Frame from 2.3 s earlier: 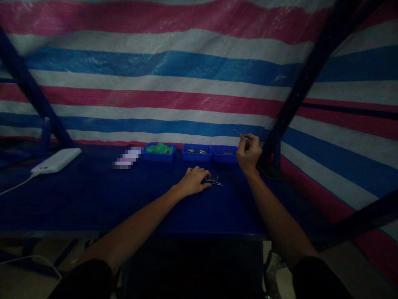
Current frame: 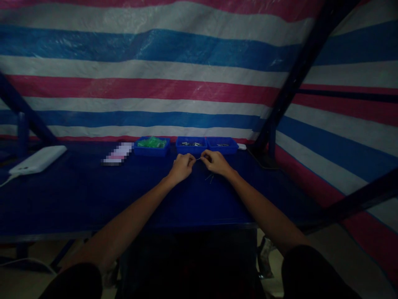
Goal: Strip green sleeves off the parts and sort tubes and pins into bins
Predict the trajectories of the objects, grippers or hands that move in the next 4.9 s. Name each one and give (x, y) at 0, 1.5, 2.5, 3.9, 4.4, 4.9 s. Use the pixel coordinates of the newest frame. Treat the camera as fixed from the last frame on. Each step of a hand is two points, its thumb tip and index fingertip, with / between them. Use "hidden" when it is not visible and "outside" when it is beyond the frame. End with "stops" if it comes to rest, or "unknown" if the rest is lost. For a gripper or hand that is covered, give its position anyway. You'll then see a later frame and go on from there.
blue plastic bin: (191, 145) (191, 145) (191, 145) (186, 156) (187, 154) (189, 153)
blue plastic bin: (221, 145) (221, 145) (221, 145) (230, 157) (224, 154) (221, 153)
thin metal pin: (198, 159) (210, 162) (211, 158) hidden hidden hidden
pile of short metal tubes: (191, 144) (191, 144) (191, 144) (187, 155) (187, 153) (188, 152)
pile of thin metal pins: (222, 145) (222, 145) (222, 145) (228, 157) (221, 155) (218, 154)
left hand: (194, 161)/(194, 161) (206, 161)/(207, 163) (208, 156)/(206, 158) (180, 159)/(175, 160) (183, 160)/(182, 158) (184, 159)/(183, 157)
right hand: (202, 158)/(201, 159) (214, 156)/(214, 155) (213, 157)/(214, 161) (238, 149)/(237, 147) (229, 151)/(230, 145) (225, 152)/(227, 145)

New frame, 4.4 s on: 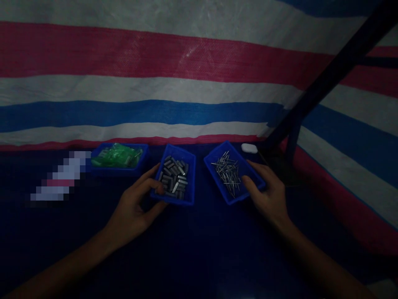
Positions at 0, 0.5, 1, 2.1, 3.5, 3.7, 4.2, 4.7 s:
blue plastic bin: (175, 175) (177, 173) (178, 168) (184, 162) (182, 160) (182, 159) (183, 159) (180, 161)
blue plastic bin: (232, 172) (227, 171) (220, 171) (218, 161) (220, 166) stops
pile of thin metal pins: (227, 173) (222, 173) (218, 173) (213, 168) (211, 171) stops
left hand: (167, 198)/(165, 193) (168, 197)/(166, 193) (168, 189)/(170, 184) (182, 184)/(190, 179) (185, 186)/(189, 178) (185, 186)/(189, 178) (183, 184)/(187, 176) (183, 184)/(182, 159)
right hand: (243, 175)/(244, 161) (237, 177)/(238, 161) (228, 178)/(231, 161) (207, 180)/(219, 159) unknown

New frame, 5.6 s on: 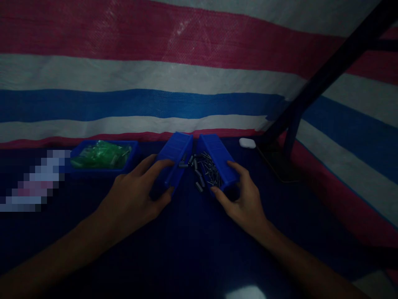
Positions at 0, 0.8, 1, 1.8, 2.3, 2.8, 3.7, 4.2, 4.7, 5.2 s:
right hand: (214, 187)/(226, 161) (200, 217)/(196, 190) (178, 182)/(174, 160) (162, 167)/(160, 164) (160, 168)/(159, 166) (161, 170)/(160, 166) (166, 169)/(167, 157) (167, 169)/(164, 158) (168, 168)/(165, 161) (165, 169)/(163, 168)

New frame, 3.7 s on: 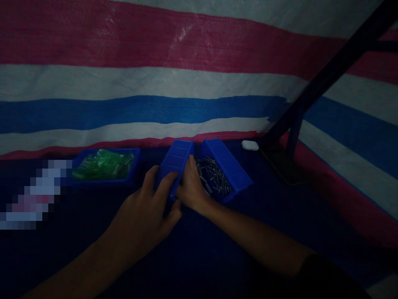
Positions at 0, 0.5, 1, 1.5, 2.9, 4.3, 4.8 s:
blue plastic bin: (175, 165) (175, 164) (171, 163) (173, 163) (175, 162) (168, 160) (165, 161)
pile of short metal tubes: hidden hidden hidden (203, 176) (198, 199) (188, 222) (188, 216)
left hand: (175, 198)/(174, 174) (175, 197)/(172, 173) (176, 197)/(172, 173) (175, 197)/(170, 172) (172, 197)/(171, 173) (160, 199)/(168, 171) (152, 183)/(153, 151)
right hand: (171, 177)/(172, 164) (172, 177)/(168, 165) (173, 176)/(170, 168) (170, 177)/(168, 175) (168, 193)/(167, 199) (173, 184)/(174, 171) (181, 192)/(189, 186)

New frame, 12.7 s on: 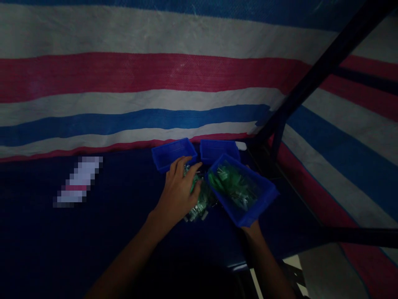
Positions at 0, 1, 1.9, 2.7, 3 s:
blue plastic bin: (241, 190) (232, 199) (243, 187) (229, 199) (224, 198)
bunch of green plastic sleeves: (233, 185) (220, 197) (201, 199) (182, 185) (182, 185)
left hand: (200, 181)/(204, 165) (223, 207)/(228, 195) (192, 188)/(195, 182) (222, 182)/(224, 179) (223, 183)/(225, 173)
right hand: (240, 189)/(249, 173) (231, 196)/(240, 174) (238, 192)/(259, 171) (222, 204)/(240, 181) (215, 208)/(236, 186)

